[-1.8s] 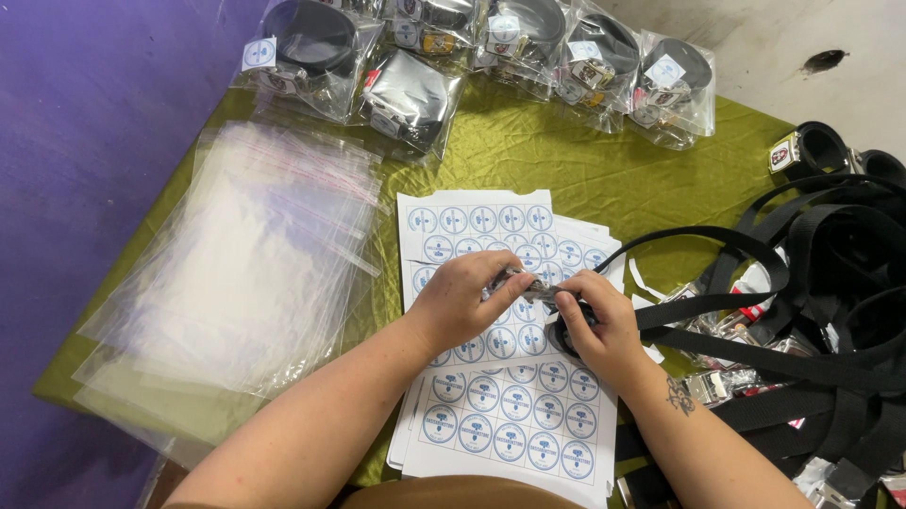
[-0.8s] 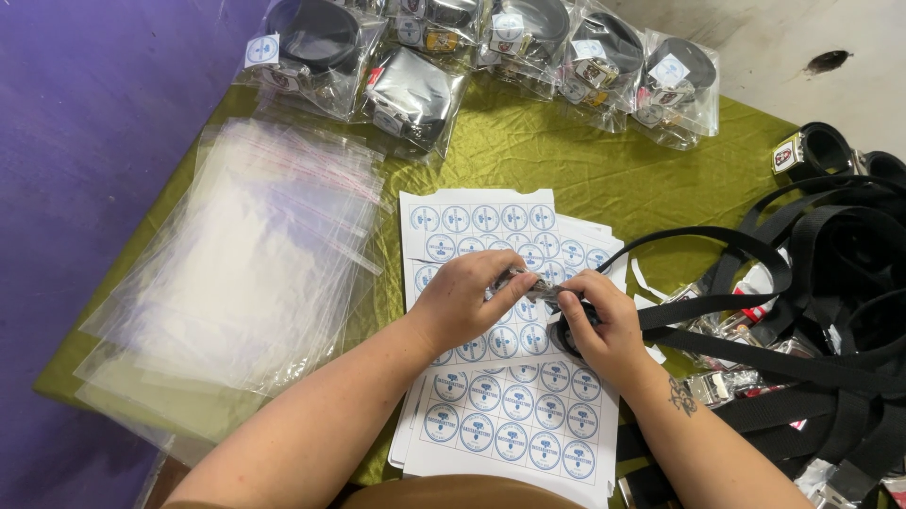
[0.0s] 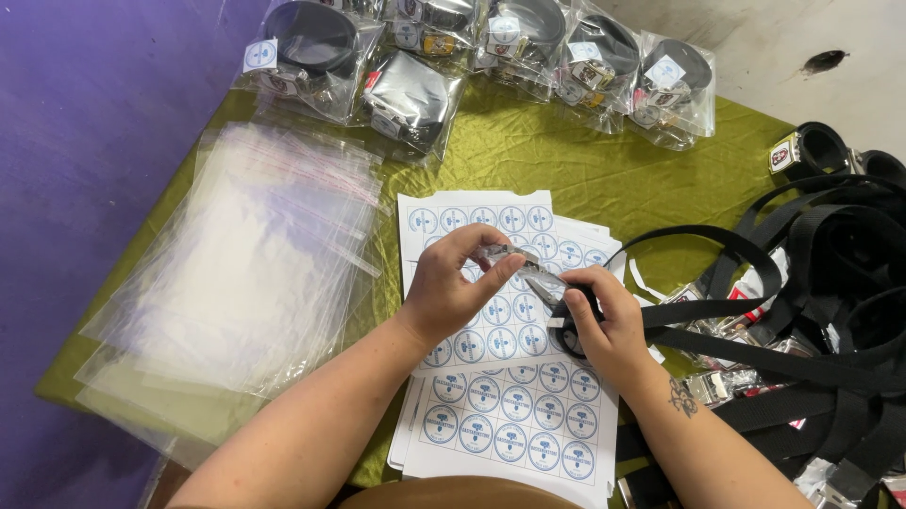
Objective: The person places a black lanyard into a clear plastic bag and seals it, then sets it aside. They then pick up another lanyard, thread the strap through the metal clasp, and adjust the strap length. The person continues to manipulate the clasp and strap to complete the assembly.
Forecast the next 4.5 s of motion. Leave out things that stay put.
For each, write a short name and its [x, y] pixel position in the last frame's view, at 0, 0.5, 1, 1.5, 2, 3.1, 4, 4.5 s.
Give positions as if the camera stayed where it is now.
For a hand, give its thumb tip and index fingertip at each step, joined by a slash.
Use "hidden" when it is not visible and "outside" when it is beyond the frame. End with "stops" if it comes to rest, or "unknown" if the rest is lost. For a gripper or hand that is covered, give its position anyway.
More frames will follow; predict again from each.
black lanyard strap with metal clasp: [694, 308] [696, 309] [693, 311] [689, 307] [683, 306] [669, 307] [567, 288] [562, 315]
left hand: [523, 256]/[511, 252] [512, 252]/[510, 238] [503, 263]/[521, 224] [516, 273]/[528, 248] [542, 306]/[550, 286] [543, 314]/[539, 306] [459, 202]/[474, 200] [563, 325]/[569, 291]
right hand: [571, 285]/[560, 278] [560, 290]/[566, 270] [550, 300]/[565, 288] [547, 302]/[563, 295] [540, 313]/[555, 304] [534, 320]/[549, 316] [568, 294]/[570, 297] [552, 312]/[556, 312]

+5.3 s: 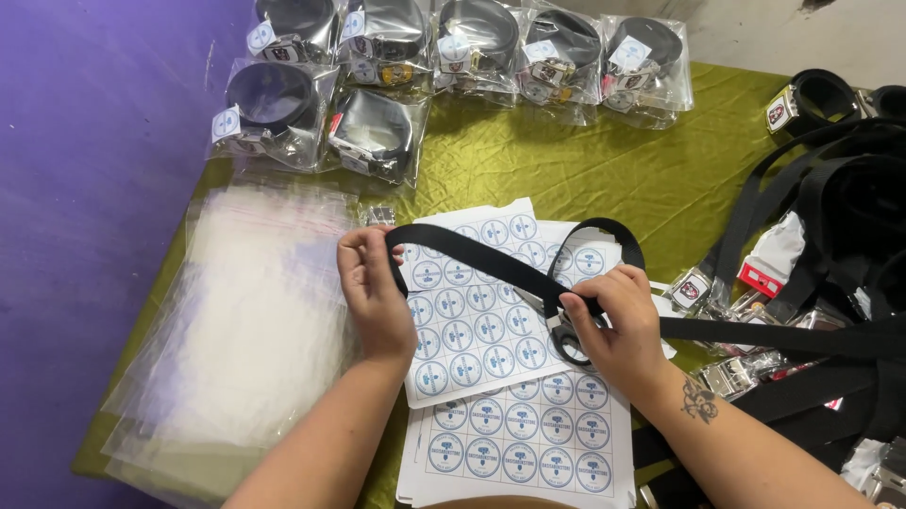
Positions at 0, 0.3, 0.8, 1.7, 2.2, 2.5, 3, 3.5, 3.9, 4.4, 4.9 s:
black lanyard strap with metal clasp: [517, 273] [518, 288] [524, 321] [439, 268] [404, 243] [390, 234] [398, 223] [383, 206] [387, 200] stops
left hand: [370, 236]/[385, 244] [477, 285]/[492, 272] [533, 327]/[534, 312] [526, 311]/[517, 302] [507, 307]/[501, 311] [478, 278]/[476, 282] [532, 324]/[520, 324] [479, 293]/[479, 299] [521, 312]/[508, 314] [535, 329]/[518, 328] [477, 297]/[472, 301]
right hand: [563, 294]/[569, 295] [544, 311]/[550, 309] [538, 329]/[542, 324] [538, 317]/[537, 313] [550, 312]/[545, 307] [560, 301]/[560, 298] [536, 328]/[534, 322] [555, 305]/[556, 300] [540, 319]/[542, 316] [529, 331]/[531, 327] [551, 313]/[548, 307]

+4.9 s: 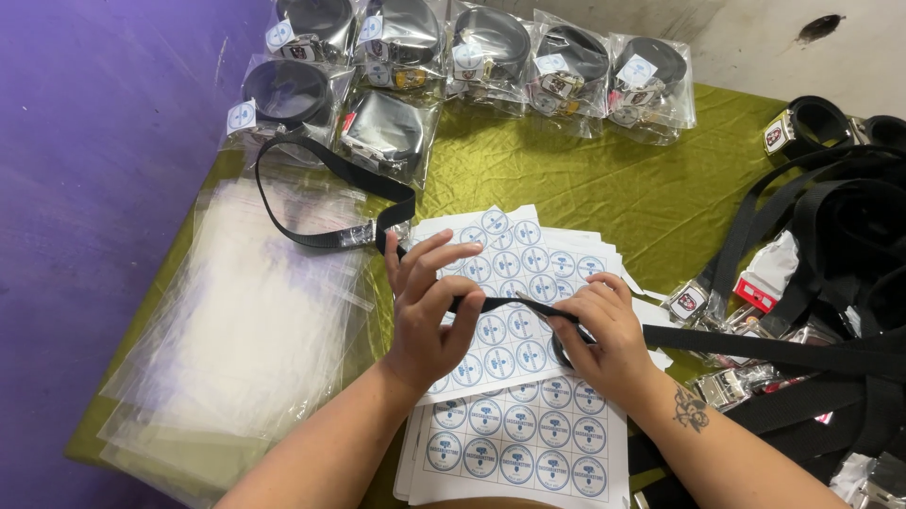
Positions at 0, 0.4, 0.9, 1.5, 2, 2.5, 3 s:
left hand: [483, 296]/[478, 300] [514, 300]/[500, 298] [536, 328]/[523, 329] [539, 332]/[529, 330] [525, 319]/[513, 320] [510, 302]/[513, 288] [511, 322]/[517, 312]
right hand: [553, 317]/[550, 311] [542, 331]/[542, 329] [556, 311]/[542, 309] [528, 343]/[539, 324] [537, 320]/[547, 314] [552, 306]/[541, 283] [554, 309]/[534, 302]

